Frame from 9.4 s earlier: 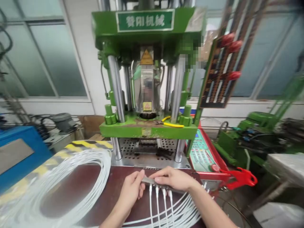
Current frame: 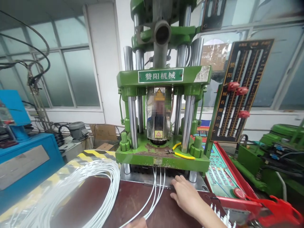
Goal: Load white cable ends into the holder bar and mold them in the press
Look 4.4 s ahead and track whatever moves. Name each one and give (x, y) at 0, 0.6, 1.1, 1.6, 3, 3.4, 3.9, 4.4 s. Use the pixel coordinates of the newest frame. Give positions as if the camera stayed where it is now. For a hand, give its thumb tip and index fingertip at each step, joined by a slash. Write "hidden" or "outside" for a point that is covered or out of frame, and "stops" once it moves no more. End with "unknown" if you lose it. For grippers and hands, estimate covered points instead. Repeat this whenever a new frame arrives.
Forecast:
metal holder bar: (172, 187) (176, 196) (165, 197) stops
bunch of four white cables: (157, 190) (145, 179) stops
right hand: (175, 196)/(172, 191) (197, 199)/(188, 198) (178, 200)/(172, 194) outside (157, 225)/outside (154, 226)/outside (153, 222)/(153, 227) (154, 227)/outside

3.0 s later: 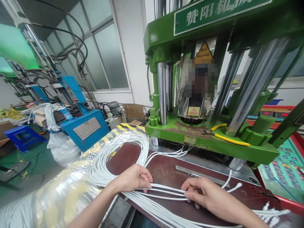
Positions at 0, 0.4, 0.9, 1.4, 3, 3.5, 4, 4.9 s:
bunch of four white cables: (169, 191) (162, 191) (160, 191) (161, 192) outside (225, 206) (220, 198) (210, 198)
left hand: (152, 189)/(152, 185) (136, 197)/(139, 192) (129, 196)/(132, 190) (129, 191)/(132, 187) unknown
right hand: (186, 192)/(186, 197) (183, 191)/(183, 196) (183, 189)/(182, 192) (183, 192)/(183, 196) (224, 188)/(233, 201) (207, 163)/(194, 177) (212, 169)/(198, 178) (209, 160)/(198, 167)

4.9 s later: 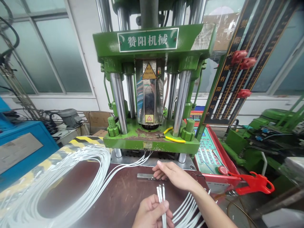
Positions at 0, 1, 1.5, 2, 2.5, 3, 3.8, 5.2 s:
metal holder bar: (151, 177) (151, 177) (151, 177) (151, 177) (151, 176) (153, 175) (159, 180) (159, 181)
bunch of four white cables: (162, 199) (162, 201) (161, 202) (165, 197) (159, 198) (150, 199) (156, 198) (157, 197)
left hand: (168, 200)/(166, 206) (167, 204)/(168, 221) (170, 202)/(170, 216) (169, 199)/(170, 202) (164, 199)/(162, 207) (159, 197)/(156, 206) (164, 199)/(159, 203) (162, 193)/(159, 208)
right hand: (160, 163)/(153, 172) (160, 163)/(154, 173) (160, 164)/(155, 174) (158, 170)/(155, 181) (155, 170)/(155, 173) (153, 176)/(154, 174) (154, 173)/(148, 169) (154, 175)/(148, 173)

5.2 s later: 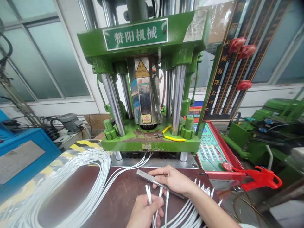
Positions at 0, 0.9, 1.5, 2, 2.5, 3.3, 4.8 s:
metal holder bar: (160, 183) (161, 182) (161, 185) (161, 189) (159, 192) (157, 189) (154, 194)
bunch of four white cables: (159, 201) (161, 202) (161, 204) (159, 207) (157, 209) (158, 204) (155, 212)
left hand: (163, 196)/(162, 212) (158, 195)/(157, 204) (158, 198)/(158, 203) (156, 199)/(154, 209) (155, 200)/(154, 210) unknown
right hand: (154, 178)/(149, 176) (157, 178)/(150, 175) (158, 183)/(151, 180) (157, 185)/(150, 181) (155, 188)/(150, 185) (157, 194)/(150, 185) (153, 192)/(148, 191)

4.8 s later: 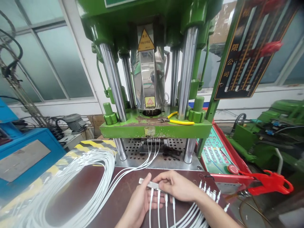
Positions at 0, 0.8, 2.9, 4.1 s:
metal holder bar: (153, 141) (148, 142) (154, 168) (154, 194)
metal holder bar: (161, 187) (158, 192) (159, 194) hidden
bunch of four white cables: (148, 162) (148, 162) (155, 184) outside
bunch of four white cables: (162, 208) (158, 209) (159, 197) hidden
left hand: (152, 173)/(161, 185) (147, 178)/(155, 194) (139, 173)/(150, 185) (141, 184)/(149, 190)
right hand: (159, 185)/(153, 184) (157, 145)/(155, 147) (169, 155)/(165, 162) (177, 219)/(163, 188)

